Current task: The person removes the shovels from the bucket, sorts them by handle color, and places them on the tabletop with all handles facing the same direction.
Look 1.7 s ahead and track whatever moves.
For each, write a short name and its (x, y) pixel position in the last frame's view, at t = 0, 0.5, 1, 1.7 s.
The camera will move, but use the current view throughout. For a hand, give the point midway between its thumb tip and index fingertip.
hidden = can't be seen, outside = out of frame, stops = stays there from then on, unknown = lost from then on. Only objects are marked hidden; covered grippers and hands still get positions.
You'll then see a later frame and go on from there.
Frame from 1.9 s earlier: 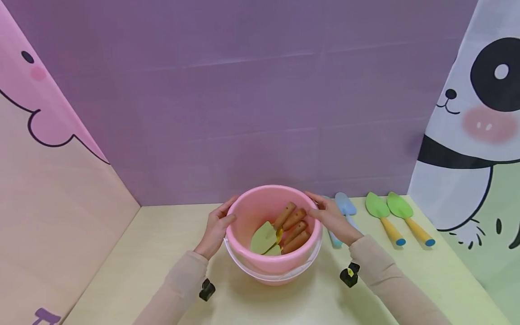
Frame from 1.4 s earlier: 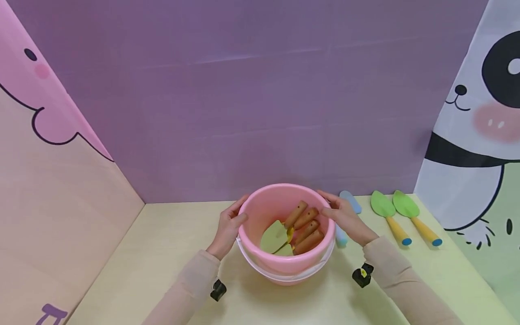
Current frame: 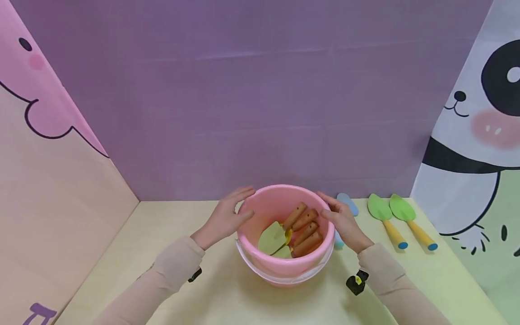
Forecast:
left hand: (247, 200) (275, 204) (289, 210) (293, 215)

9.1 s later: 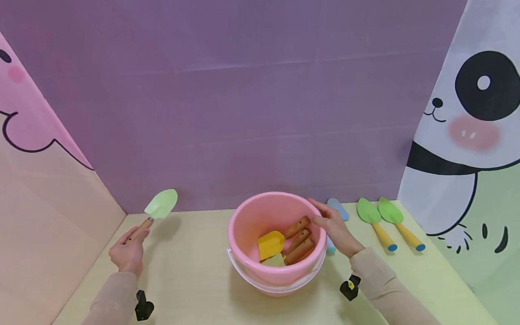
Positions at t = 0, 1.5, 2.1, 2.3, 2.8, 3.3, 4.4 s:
light green shovel with wooden handle: (152, 218) (136, 233) (138, 234) stops
left hand: (141, 224) (128, 238) (128, 243) (128, 242) (130, 241) (130, 241) (119, 238)

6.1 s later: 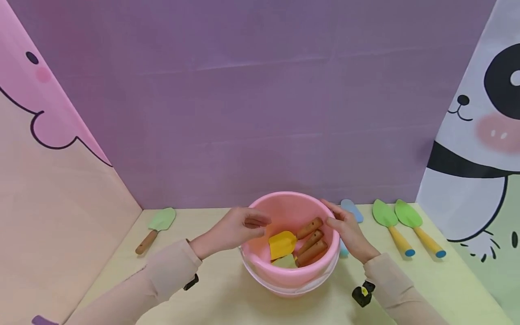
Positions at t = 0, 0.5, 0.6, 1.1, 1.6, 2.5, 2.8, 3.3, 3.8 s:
light green shovel with wooden handle: (296, 259) (296, 259) (296, 259) (296, 259) (296, 259) (294, 261) (283, 250) (273, 245) (269, 244)
left hand: (262, 224) (287, 237) (291, 239) (306, 242) (310, 245) (311, 250) (292, 235) (276, 225) (266, 229)

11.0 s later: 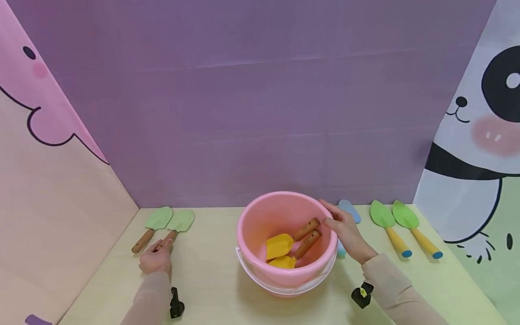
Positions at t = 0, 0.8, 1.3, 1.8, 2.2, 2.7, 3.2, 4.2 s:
left hand: (162, 238) (163, 238) (162, 239) (162, 238) (161, 238) (154, 228) (160, 204) (243, 212)

